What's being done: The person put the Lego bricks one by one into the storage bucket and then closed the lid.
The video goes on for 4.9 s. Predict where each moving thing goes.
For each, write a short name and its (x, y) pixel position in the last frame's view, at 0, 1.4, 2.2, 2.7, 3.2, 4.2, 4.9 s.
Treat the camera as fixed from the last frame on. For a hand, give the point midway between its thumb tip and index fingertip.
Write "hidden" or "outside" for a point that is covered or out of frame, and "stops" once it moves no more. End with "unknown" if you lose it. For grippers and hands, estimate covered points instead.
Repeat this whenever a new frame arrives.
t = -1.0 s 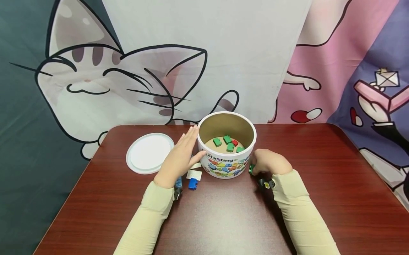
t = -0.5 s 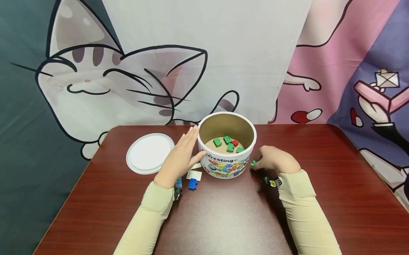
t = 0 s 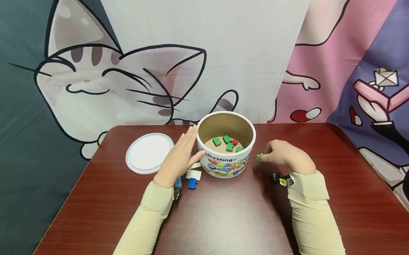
small green brick: (259, 157) (240, 132) (221, 130) (222, 149) stops
right hand: (263, 160) (242, 136) (223, 132) (229, 128) (242, 124) unknown

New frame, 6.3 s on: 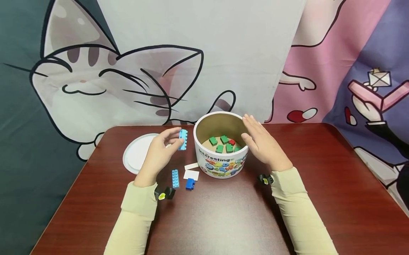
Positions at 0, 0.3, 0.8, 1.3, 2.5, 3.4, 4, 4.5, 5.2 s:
long light blue brick: (183, 140) (191, 135) (207, 129) (211, 146) stops
narrow white brick: (191, 166) (191, 166) (191, 166) (191, 166) (191, 166) (193, 165) (192, 160) (191, 154) (190, 144)
left hand: (181, 134) (188, 129) (206, 123) (211, 120) (193, 158) (191, 166) (191, 162) (191, 152) (190, 141)

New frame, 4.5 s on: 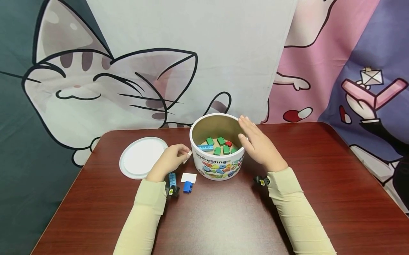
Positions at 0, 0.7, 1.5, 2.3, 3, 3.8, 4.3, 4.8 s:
narrow white brick: (187, 157) (186, 146) (200, 134) (215, 130) hidden hidden hidden hidden
left hand: (188, 155) (186, 144) (200, 130) (216, 128) (204, 124) (190, 166) (186, 176) (185, 179)

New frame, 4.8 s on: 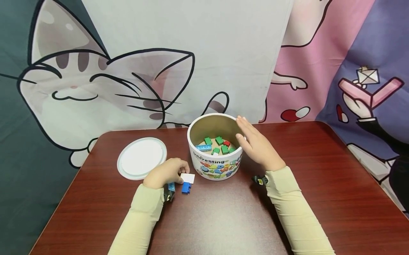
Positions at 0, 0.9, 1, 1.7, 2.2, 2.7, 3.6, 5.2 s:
wide white brick: (187, 178) (183, 164) (182, 161) (176, 140) (176, 130) (197, 124) (216, 148) (216, 148)
left hand: (183, 179) (179, 167) (178, 164) (172, 144) (173, 132) (194, 126) (205, 123) (185, 186)

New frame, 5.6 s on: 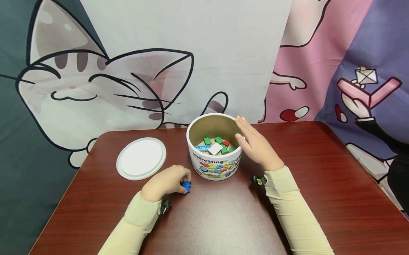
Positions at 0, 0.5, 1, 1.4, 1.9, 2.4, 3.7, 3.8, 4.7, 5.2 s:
small dark blue brick: (187, 187) (188, 184) (190, 170) (192, 162) (197, 152) (204, 137) (214, 142) stops
left hand: (185, 190) (188, 185) (189, 172) (191, 163) (195, 152) (202, 138) (195, 127) (191, 129) (173, 165) (171, 183)

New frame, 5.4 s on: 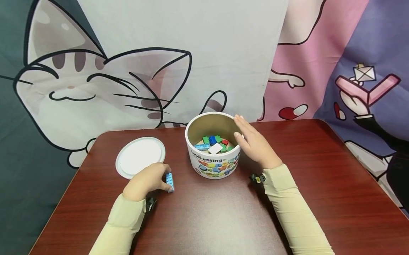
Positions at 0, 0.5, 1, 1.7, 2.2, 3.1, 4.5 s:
long light blue brick: (169, 182) (171, 182) (176, 173) (184, 153) (189, 141) (198, 132) hidden
left hand: (169, 184) (170, 186) (175, 175) (184, 155) (188, 144) (199, 133) (156, 129)

